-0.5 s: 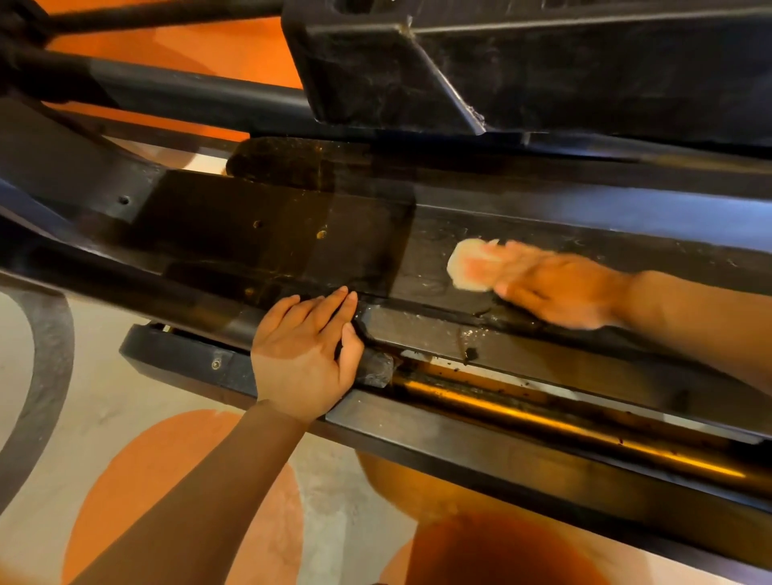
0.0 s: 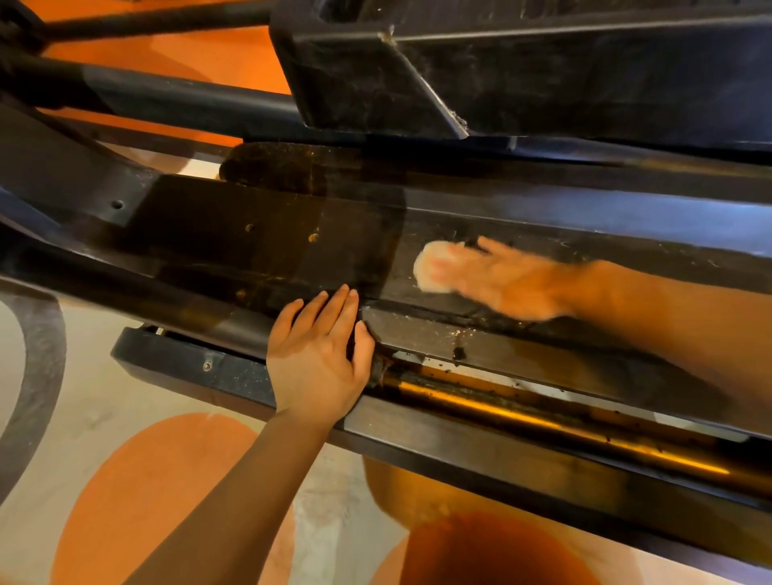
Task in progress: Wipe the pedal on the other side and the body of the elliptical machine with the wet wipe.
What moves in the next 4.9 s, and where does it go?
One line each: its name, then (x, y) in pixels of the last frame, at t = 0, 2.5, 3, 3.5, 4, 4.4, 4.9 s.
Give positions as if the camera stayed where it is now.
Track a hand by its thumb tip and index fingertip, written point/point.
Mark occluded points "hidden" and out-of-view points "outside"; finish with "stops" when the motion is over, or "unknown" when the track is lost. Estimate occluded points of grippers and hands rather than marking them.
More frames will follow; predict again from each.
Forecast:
white wet wipe: (438, 267) (331, 300) (386, 314) (456, 331) (452, 328) (487, 319) (500, 299)
right hand: (457, 283)/(426, 259) (353, 334)/(316, 309) unknown

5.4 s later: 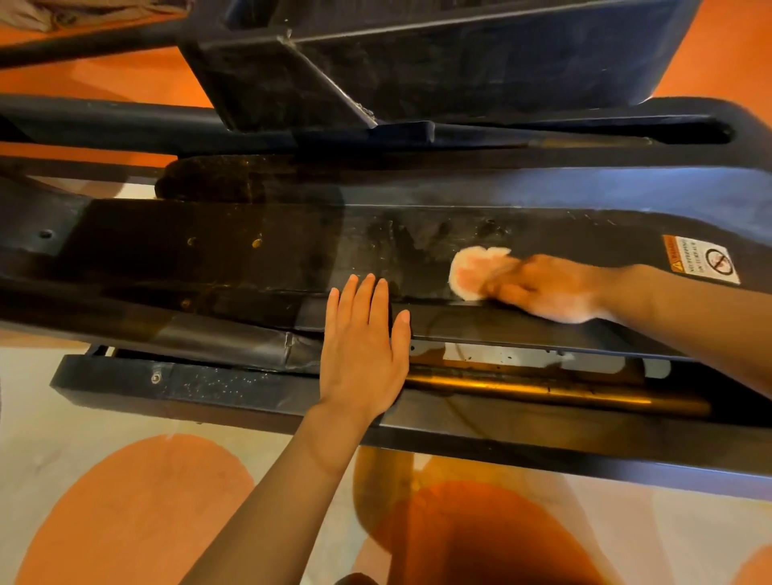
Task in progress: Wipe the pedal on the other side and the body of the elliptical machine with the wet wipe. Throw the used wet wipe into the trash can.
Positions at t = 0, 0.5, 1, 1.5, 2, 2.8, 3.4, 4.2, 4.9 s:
white wet wipe: (476, 271) (461, 247) (446, 224) (465, 234) (508, 252) (651, 317) outside hidden hidden
left hand: (404, 311)/(382, 277) (407, 315)/(385, 284) (402, 320)/(386, 283) (401, 318)/(387, 282) (396, 321)/(384, 286) (561, 329)/(542, 281) outside unknown
right hand: (489, 286)/(475, 278) (472, 270)/(448, 244) (440, 253)/(430, 220) (466, 259)/(458, 246) (525, 271)/(504, 255) (678, 372)/(652, 323) outside unknown

